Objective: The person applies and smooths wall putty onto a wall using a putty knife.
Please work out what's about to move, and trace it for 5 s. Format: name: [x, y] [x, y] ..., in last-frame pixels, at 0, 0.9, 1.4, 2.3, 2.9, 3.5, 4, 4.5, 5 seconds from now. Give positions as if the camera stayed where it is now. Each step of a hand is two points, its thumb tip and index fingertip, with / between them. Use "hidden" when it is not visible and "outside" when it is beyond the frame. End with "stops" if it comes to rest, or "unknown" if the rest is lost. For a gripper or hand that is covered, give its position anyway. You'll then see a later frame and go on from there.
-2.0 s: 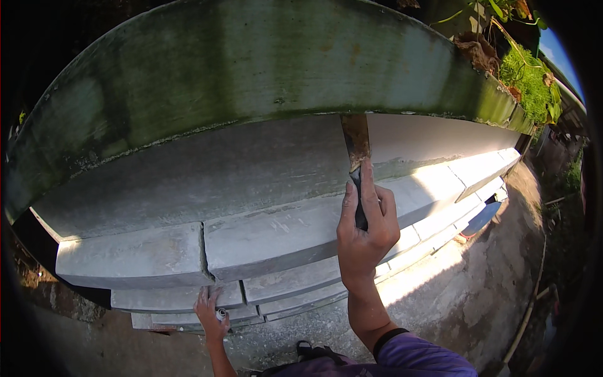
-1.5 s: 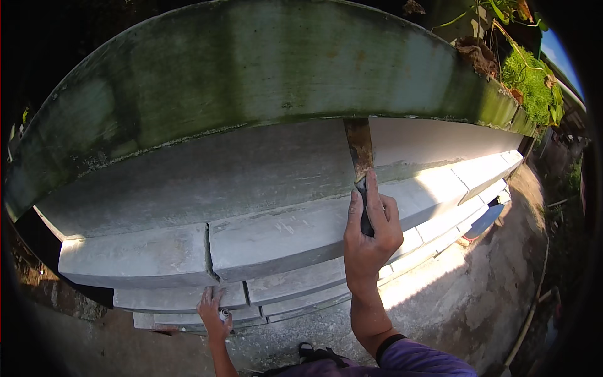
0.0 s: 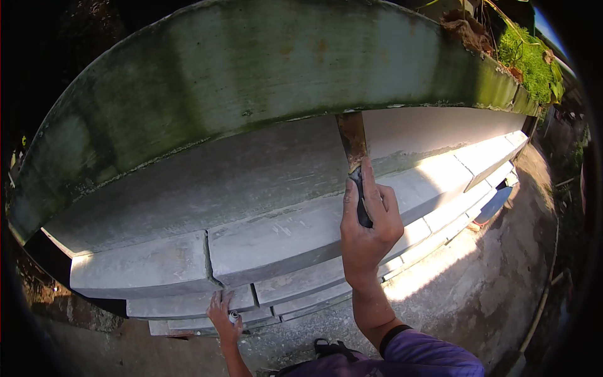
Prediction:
putty knife with black handle: [357, 170] [351, 174] [341, 178] [357, 171] [362, 165] [359, 168] [357, 154] [338, 357] [351, 363]
small white tube: [234, 318] [233, 318] [233, 316] [233, 318] [234, 317] [235, 317] [235, 317] [236, 373] [211, 354]
right hand: [349, 189]/[365, 160] [340, 195]/[360, 166] [331, 201]/[349, 172] [348, 194]/[366, 163] [352, 192]/[368, 160] [351, 192]/[367, 161] [349, 175]/[368, 145] [326, 358]/[343, 351] [345, 370]/[349, 369]

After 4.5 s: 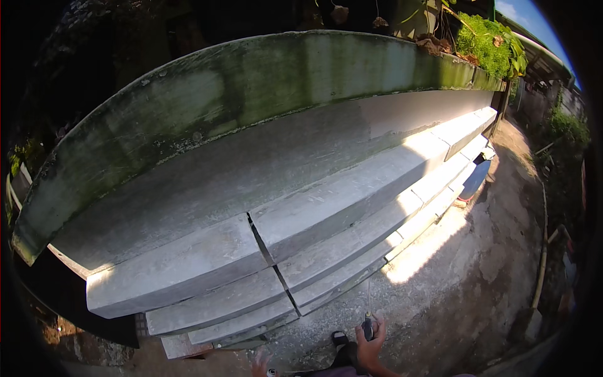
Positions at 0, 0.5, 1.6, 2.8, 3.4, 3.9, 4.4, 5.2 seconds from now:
putty knife with black handle: [368, 325] [381, 329] [413, 249] [315, 158] [372, 206] [349, 336] [334, 349] [349, 363]
small white tube: [271, 372] [252, 348] [258, 347] [259, 361] [247, 366] [257, 365] [280, 376] outside
left hand: [271, 367]/[264, 354] [273, 341]/[266, 320] [272, 335]/[266, 326] [270, 350]/[263, 340] [259, 352]/[254, 342] [269, 361]/[263, 346] outside/[287, 364] outside/[279, 375]
right hand: [358, 328]/[371, 318] [377, 338]/[380, 336] [397, 263]/[404, 248] [276, 201]/[293, 182] [336, 238]/[355, 223] [359, 323]/[358, 327] [358, 350]/[353, 351] [357, 366]/[352, 366]

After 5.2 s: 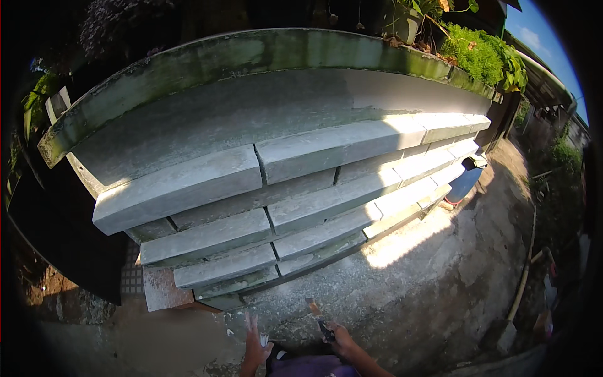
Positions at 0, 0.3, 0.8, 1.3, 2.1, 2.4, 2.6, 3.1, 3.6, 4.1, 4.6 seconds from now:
putty knife with black handle: [320, 320] [362, 322] [393, 321] [407, 322] [382, 196] [308, 167] [287, 170] [314, 154] [337, 98] [341, 95] [335, 103]
small white tube: [264, 340] [277, 278] [328, 148] [398, 251] [245, 337] [230, 343] [225, 344] [221, 332] [236, 317] [241, 309] [238, 307]
left hand: [269, 342]/[254, 317] [282, 275]/[278, 245] [323, 162]/[314, 132] [390, 257]/[409, 236] [251, 339]/[239, 325] [237, 345]/[227, 326] [230, 346]/[222, 328] [228, 335]/[224, 321] [244, 316]/[243, 307] [247, 310]/[247, 300] [245, 307]/[245, 297]
right hand: [328, 324]/[322, 325] [368, 327]/[363, 327] [399, 324]/[393, 325] [410, 324]/[406, 320] [381, 208]/[387, 190] [312, 183]/[313, 164] [293, 191]/[293, 170] [311, 173]/[317, 152] [332, 109]/[341, 91] [337, 106]/[344, 90] [332, 111]/[339, 98]

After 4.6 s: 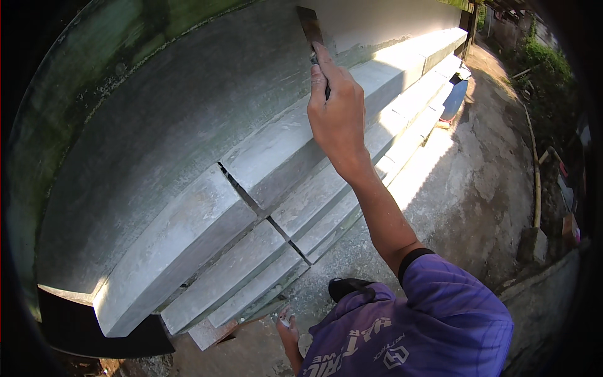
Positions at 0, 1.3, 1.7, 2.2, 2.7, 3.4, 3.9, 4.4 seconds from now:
putty knife with black handle: [317, 55] [343, 315] [355, 332] [405, 346] [404, 339] [336, 75] [334, 51] [325, 57]
small white tube: [285, 322] [302, 348] [329, 357] [350, 366] [303, 358] [212, 293] [209, 294] [214, 297]
left hand: [292, 318]/[287, 309] [308, 344]/[296, 327] [342, 356]/[333, 337] [356, 367]/[352, 347] [309, 356]/[312, 333] [222, 286]/[225, 275] [222, 285]/[226, 277] [224, 288]/[228, 283]
right hand: [316, 68]/[319, 45] [349, 330]/[355, 318] [362, 342]/[367, 333] [401, 347]/[403, 343] [399, 331]/[397, 337] [321, 77]/[332, 58] [316, 30]/[322, 46] [312, 43]/[314, 58]

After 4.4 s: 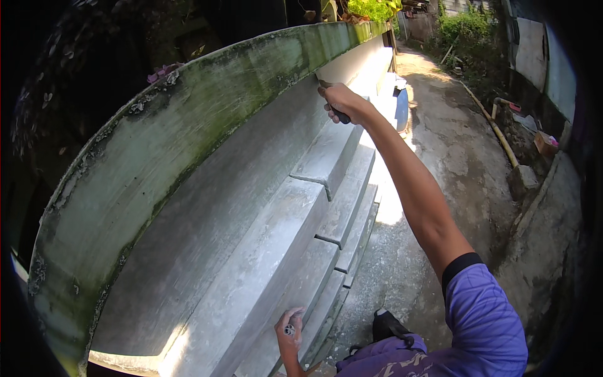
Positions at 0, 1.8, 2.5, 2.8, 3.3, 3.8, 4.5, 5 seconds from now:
putty knife with black handle: [331, 98] [338, 108] [338, 98] [343, 87] [376, 280] [404, 307] [430, 246] [403, 129]
small white tube: [290, 329] [304, 335] [296, 329] [295, 327] [289, 335] [320, 330] [348, 289] [317, 307]
left hand: [298, 316]/[299, 309] [307, 321]/[311, 314] [302, 319]/[308, 315] [300, 315]/[306, 312] [292, 321]/[298, 316] [331, 313]/[328, 306] [350, 290]/[319, 269] [323, 310]/[295, 289]
right hand: [321, 91]/[324, 100] [329, 97]/[326, 96] [328, 87]/[330, 92] [328, 82]/[332, 91] [370, 291]/[376, 272] [402, 314]/[404, 310] [432, 246]/[435, 241] [414, 143]/[422, 138]

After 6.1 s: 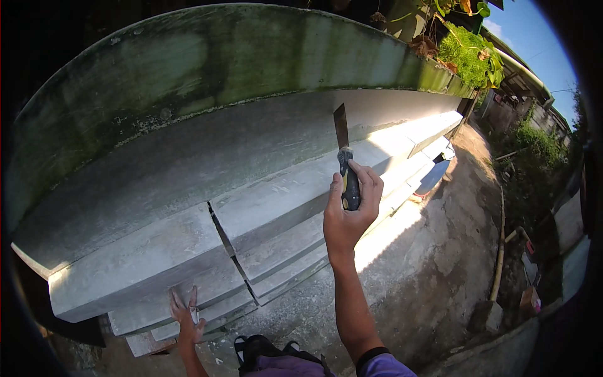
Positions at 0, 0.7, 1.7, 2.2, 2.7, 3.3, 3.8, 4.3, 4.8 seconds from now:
putty knife with black handle: [346, 156] [355, 169] [331, 134] [336, 129] [334, 129] [338, 123] [336, 121] [338, 129] [343, 137]
small white tube: [195, 315] [220, 291] [220, 290] [217, 285] [216, 289] stops
left hand: [204, 324]/[194, 290] [225, 298]/[236, 277] [228, 297]/[241, 290] [227, 295]/[241, 287] [226, 298]/[240, 290] [225, 298]/[239, 290] [226, 296]/[238, 285] [226, 295]/[236, 283] [225, 299]/[237, 289]
right hand: [340, 179]/[356, 164] [339, 178]/[353, 164] [320, 146]/[334, 130] [329, 135]/[339, 126] [324, 134]/[329, 125] [334, 125]/[329, 140] [330, 129]/[324, 139] [339, 138]/[341, 135] [335, 141]/[333, 133]

